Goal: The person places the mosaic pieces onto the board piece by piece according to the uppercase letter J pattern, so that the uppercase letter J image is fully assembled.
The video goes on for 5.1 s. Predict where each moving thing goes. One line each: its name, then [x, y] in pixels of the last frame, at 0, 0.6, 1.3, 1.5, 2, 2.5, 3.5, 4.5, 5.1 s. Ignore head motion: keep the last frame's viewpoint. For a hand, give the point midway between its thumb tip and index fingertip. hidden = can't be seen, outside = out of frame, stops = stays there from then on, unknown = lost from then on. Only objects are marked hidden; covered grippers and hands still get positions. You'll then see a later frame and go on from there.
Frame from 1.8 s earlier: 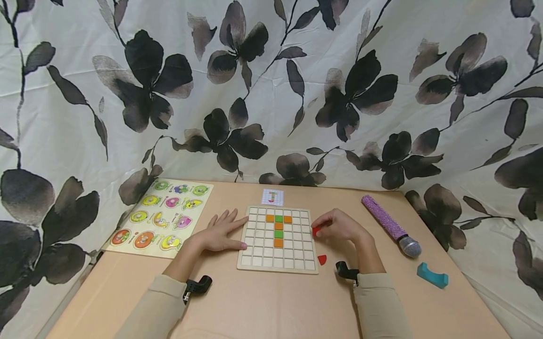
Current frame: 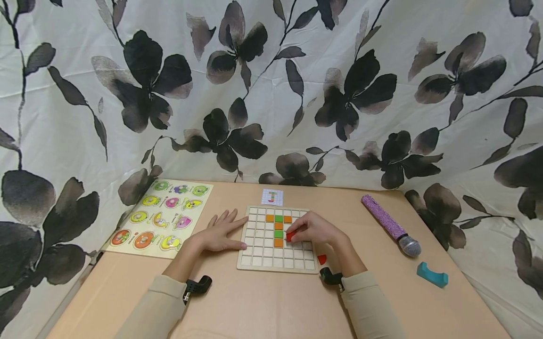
red quarter-circle mosaic piece: [289, 236] [283, 241] [278, 248] stops
right hand: [287, 239] [281, 244] [275, 251] [275, 252] [274, 253] [274, 254] [275, 233] [310, 233] [321, 256]

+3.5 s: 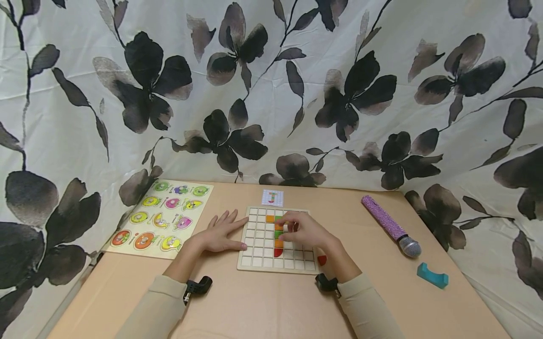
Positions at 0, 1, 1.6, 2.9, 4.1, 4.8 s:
red quarter-circle mosaic piece: [322, 260] [322, 260] [322, 260] [321, 255] [321, 246] [319, 247]
right hand: [275, 234] [310, 234] [321, 257] [320, 257] [319, 250] [319, 249]

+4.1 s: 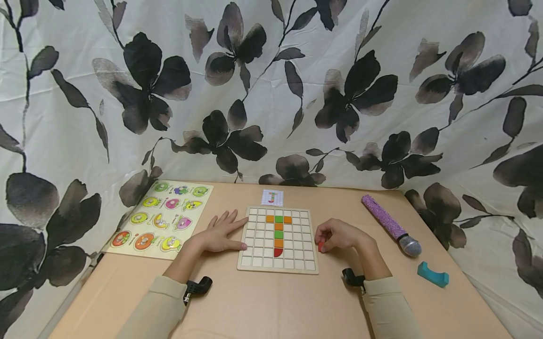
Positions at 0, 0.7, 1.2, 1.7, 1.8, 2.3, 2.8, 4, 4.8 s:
red quarter-circle mosaic piece: [321, 246] [318, 247] [302, 236] [292, 231] [290, 230] [283, 230] [277, 233] [268, 245] [267, 248]
right hand: [319, 250] [319, 249] [301, 239] [290, 235] [288, 234] [281, 233] [274, 236] [267, 246] [267, 248]

